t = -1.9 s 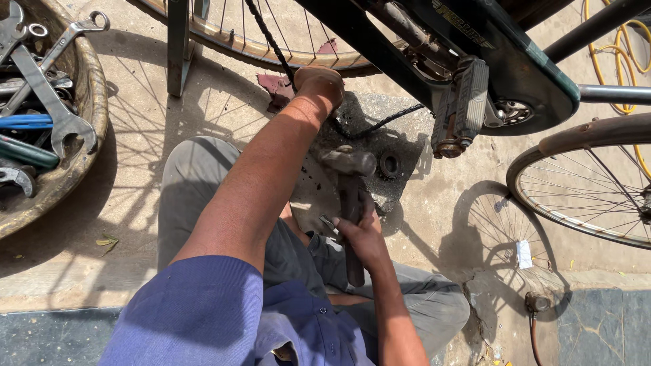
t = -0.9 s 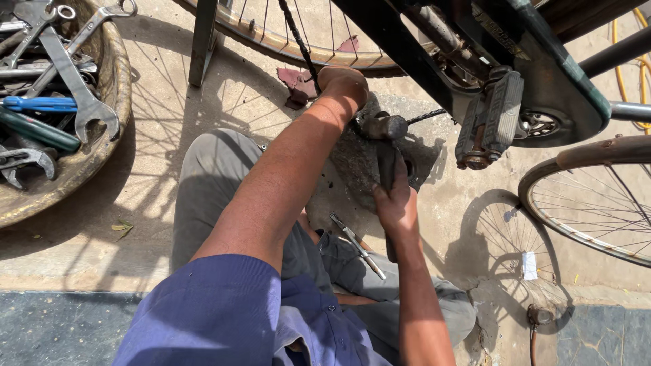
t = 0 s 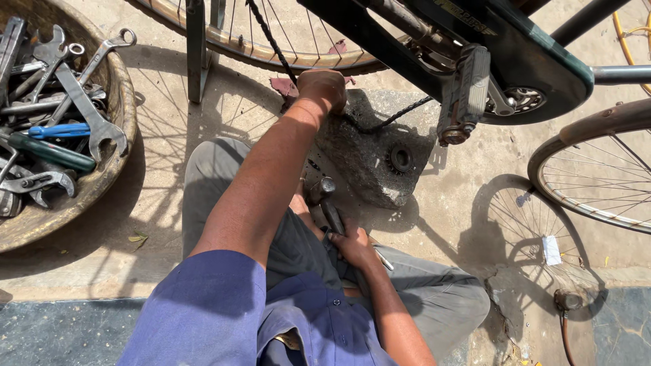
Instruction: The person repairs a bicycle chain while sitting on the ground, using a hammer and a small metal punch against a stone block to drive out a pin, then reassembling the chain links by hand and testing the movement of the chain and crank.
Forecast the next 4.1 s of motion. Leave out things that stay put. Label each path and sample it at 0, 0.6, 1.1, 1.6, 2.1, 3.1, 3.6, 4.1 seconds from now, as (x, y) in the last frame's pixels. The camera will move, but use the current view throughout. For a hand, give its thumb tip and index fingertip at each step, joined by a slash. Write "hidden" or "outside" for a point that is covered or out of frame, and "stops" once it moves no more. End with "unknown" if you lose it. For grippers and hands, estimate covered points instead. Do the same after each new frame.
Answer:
hammer: (332, 211) (348, 227) (335, 232) (336, 233) (351, 250) stops
bicycle chain: (346, 119) (343, 119) (319, 114) (319, 114) (319, 114) (293, 79) (278, 79) (322, 86)
left hand: (338, 103)/(331, 103) (329, 131)/(339, 108) (278, 139)/(260, 117) outside (398, 160)/(387, 165) (403, 106)/(417, 109) (385, 114)/(403, 126) (384, 124)/(405, 132)
right hand: (332, 236)/(339, 221) (340, 237)/(347, 235) (338, 236)/(343, 224) (340, 242)/(345, 233) (346, 239)/(348, 227) (486, 181)/(466, 171) (515, 145)/(496, 120) (537, 162)/(518, 129)

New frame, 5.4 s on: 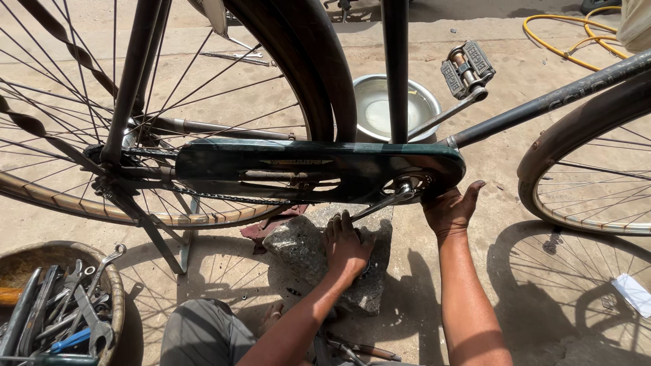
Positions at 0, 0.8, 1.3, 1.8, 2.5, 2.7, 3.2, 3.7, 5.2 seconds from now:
bicycle chain: (244, 200) (265, 203) (262, 206) (254, 205) (155, 163) (159, 164) (169, 158) (174, 155) (175, 153)
bicycle crank with pedal: (351, 239) (356, 257) (356, 257) (356, 257) (356, 257) (356, 257) (358, 258) (329, 238) (329, 238)
left hand: (372, 236)/(341, 211) (366, 208)/(357, 197) (357, 200)/(359, 196) (365, 205)/(369, 193) (372, 215)/(375, 205) (374, 212)/(376, 202) (384, 230)/(381, 214) (429, 154)/(421, 146) (443, 138)/(449, 127)
right hand: (488, 185)/(439, 173) (494, 178)/(450, 158) (449, 183)/(413, 169) (479, 186)/(442, 163) (492, 177)/(452, 162) (482, 183)/(443, 170) (520, 169)/(459, 159) (514, 140)/(460, 145) (513, 129)/(464, 132)

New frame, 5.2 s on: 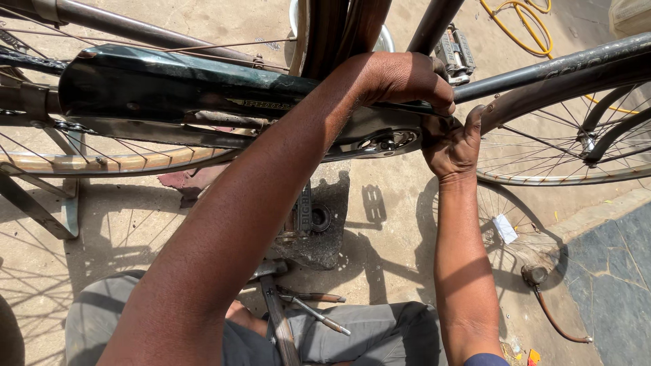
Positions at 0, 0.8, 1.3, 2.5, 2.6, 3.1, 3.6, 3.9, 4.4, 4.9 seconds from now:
bicycle chain: (31, 63) (30, 66) (38, 73) (79, 83) (75, 78) (95, 88) (102, 77) (121, 92) (111, 81) (150, 92)
bicycle crank with pedal: (297, 213) (297, 213) (297, 213) (297, 213) (297, 213) (297, 213) (325, 209) (344, 215) (377, 208) (524, 220)
left hand: (447, 115)/(443, 100) (466, 109)/(461, 111) (481, 112)/(460, 121) (482, 126)/(458, 115) (484, 120)/(459, 107) (482, 135)/(462, 114) (479, 139)/(456, 122) (484, 139)/(457, 123) (482, 144)/(452, 126) (509, 138)/(466, 123)
right hand: (484, 111)/(435, 102) (480, 113)/(435, 106) (472, 122)/(432, 111) (481, 148)/(449, 117) (481, 155)/(441, 116) (472, 159)/(440, 125) (375, 208)/(348, 199) (378, 211)/(347, 199) (384, 208)/(348, 190) (457, 209)/(416, 176)

